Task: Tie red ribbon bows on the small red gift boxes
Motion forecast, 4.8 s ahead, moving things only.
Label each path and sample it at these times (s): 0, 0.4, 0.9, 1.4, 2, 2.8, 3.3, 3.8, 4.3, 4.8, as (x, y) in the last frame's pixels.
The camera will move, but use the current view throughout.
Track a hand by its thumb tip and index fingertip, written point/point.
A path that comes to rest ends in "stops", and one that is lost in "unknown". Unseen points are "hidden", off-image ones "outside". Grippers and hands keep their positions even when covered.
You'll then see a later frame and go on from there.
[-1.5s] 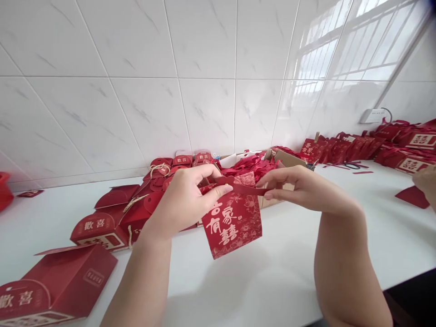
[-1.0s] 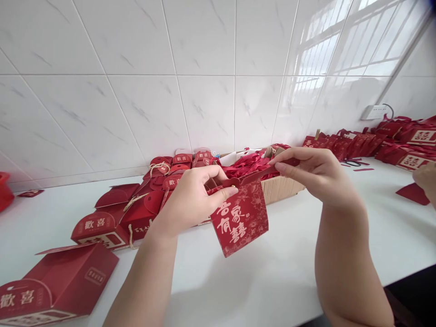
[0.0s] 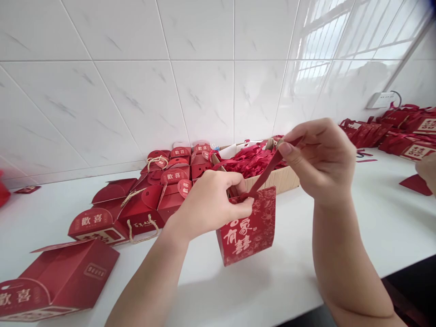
red floral gift bag with gold characters: (248, 227) (259, 217) (256, 203) (247, 214) (254, 210) (260, 212) (255, 213) (263, 218) (254, 213) (249, 211)
left hand: (251, 201)/(242, 208) (250, 213)/(239, 221) (240, 200)/(238, 212) (237, 192)/(240, 198) (238, 193)/(247, 205) (243, 195)/(250, 207) (241, 191)/(250, 198) (247, 186)/(251, 194) (240, 176)/(247, 180) (236, 176)/(241, 186)
right hand: (281, 148)/(284, 143) (276, 166)/(261, 163) (256, 189)/(247, 188) (259, 191)/(249, 195) (270, 212)/(253, 192) (262, 213)/(258, 208) (261, 204)/(261, 205) (267, 191)/(259, 197) (256, 182)/(256, 188) (249, 182)/(247, 187)

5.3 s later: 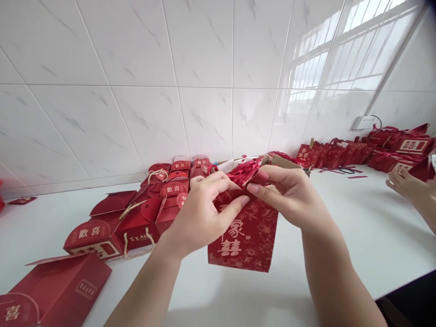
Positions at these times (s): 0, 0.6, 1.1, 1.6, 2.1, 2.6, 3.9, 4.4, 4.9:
red floral gift bag with gold characters: (244, 232) (248, 231) (243, 228) (248, 233) (248, 230) (308, 203) (332, 199) stops
small red gift box with rounded flaps: (54, 292) (54, 292) (54, 292) (54, 292) (54, 292) (54, 292) (54, 292) (150, 267) (225, 247)
left hand: (244, 197)/(246, 199) (247, 208)/(248, 202) (249, 200)/(253, 195) (254, 202)/(253, 199) (254, 203)/(251, 195) (188, 171)/(182, 149) unknown
right hand: (249, 186)/(245, 192) (242, 188)/(247, 199) (242, 193)/(242, 188) (244, 188)/(243, 187) (248, 189)/(247, 185) (308, 165)/(311, 161) unknown

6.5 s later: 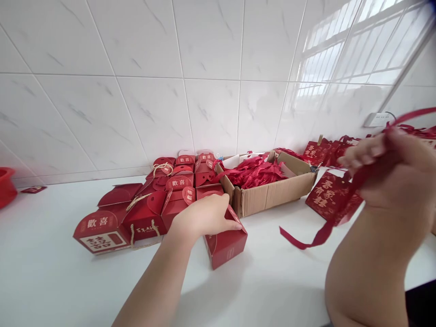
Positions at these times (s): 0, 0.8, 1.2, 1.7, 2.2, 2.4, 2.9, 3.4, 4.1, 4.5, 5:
red satin ribbon: (354, 186) (295, 218) (297, 210) (288, 211) (281, 215) (279, 213) (279, 213) (279, 216) stops
left hand: (243, 226)/(226, 218) (239, 233)/(237, 217) (239, 233)/(238, 215) (238, 233)/(238, 211) (238, 233)/(235, 217) (238, 232)/(238, 212) (233, 231)/(236, 211) (234, 229)/(237, 212) stops
right hand: (361, 137)/(357, 166) (288, 214)/(305, 225) (281, 208)/(300, 219) (270, 204)/(289, 214) (264, 207)/(274, 221) (264, 199)/(258, 213) (267, 201)/(265, 215) (266, 205)/(261, 217) stops

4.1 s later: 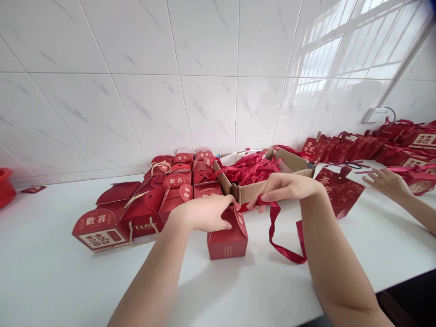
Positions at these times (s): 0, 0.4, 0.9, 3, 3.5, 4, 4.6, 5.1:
red satin ribbon: (275, 212) (272, 215) (273, 213) (266, 217) (262, 232) (257, 250) (250, 235) (246, 226)
left hand: (230, 226)/(233, 208) (230, 225)/(233, 210) (230, 223)/(233, 208) (233, 214)/(230, 220) unknown
right hand: (263, 200)/(258, 214) (259, 204)/(257, 216) (260, 203)/(257, 216) (255, 210)/(257, 220) unknown

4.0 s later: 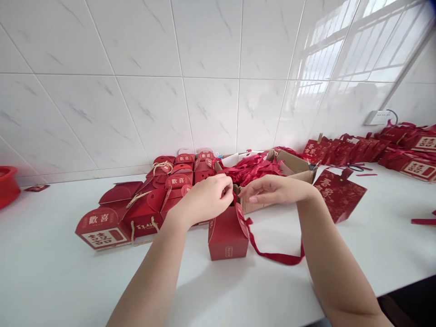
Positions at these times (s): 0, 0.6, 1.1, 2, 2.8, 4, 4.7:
red satin ribbon: (258, 251) (252, 236) (247, 227) (299, 212) (242, 261) (243, 264) (245, 267)
left hand: (230, 191)/(227, 201) (230, 183)/(228, 194) (218, 228)/(205, 234) (198, 217)/(196, 221) (200, 222)/(200, 215) (198, 211)/(194, 218) (211, 218)/(204, 219)
right hand: (249, 200)/(240, 202) (238, 191)/(236, 194) (244, 177)/(246, 183) (299, 149)/(300, 140) (207, 215)/(212, 211) (211, 213)/(213, 213) (218, 218)/(216, 216)

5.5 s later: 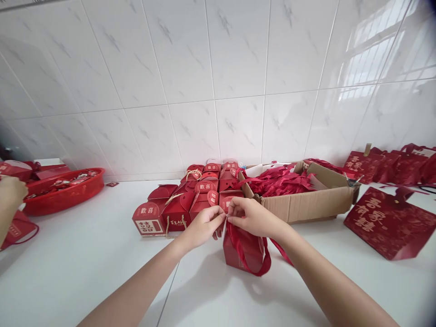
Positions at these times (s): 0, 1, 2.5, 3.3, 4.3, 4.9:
small red gift box with rounded flaps: (245, 245) (244, 238) (239, 226) (238, 229) (239, 229) (238, 225)
red satin ribbon: (263, 270) (242, 216) (241, 212) stops
left hand: (230, 212)/(224, 221) (201, 144)/(202, 144) (217, 156)/(214, 156) (224, 155)/(215, 155) (222, 160)/(220, 157) (218, 157)/(213, 153)
right hand: (230, 218)/(232, 217) (273, 230)/(277, 232) (304, 174)/(292, 166) (281, 166)/(293, 155) (280, 164)/(281, 161) (282, 162)/(288, 162)

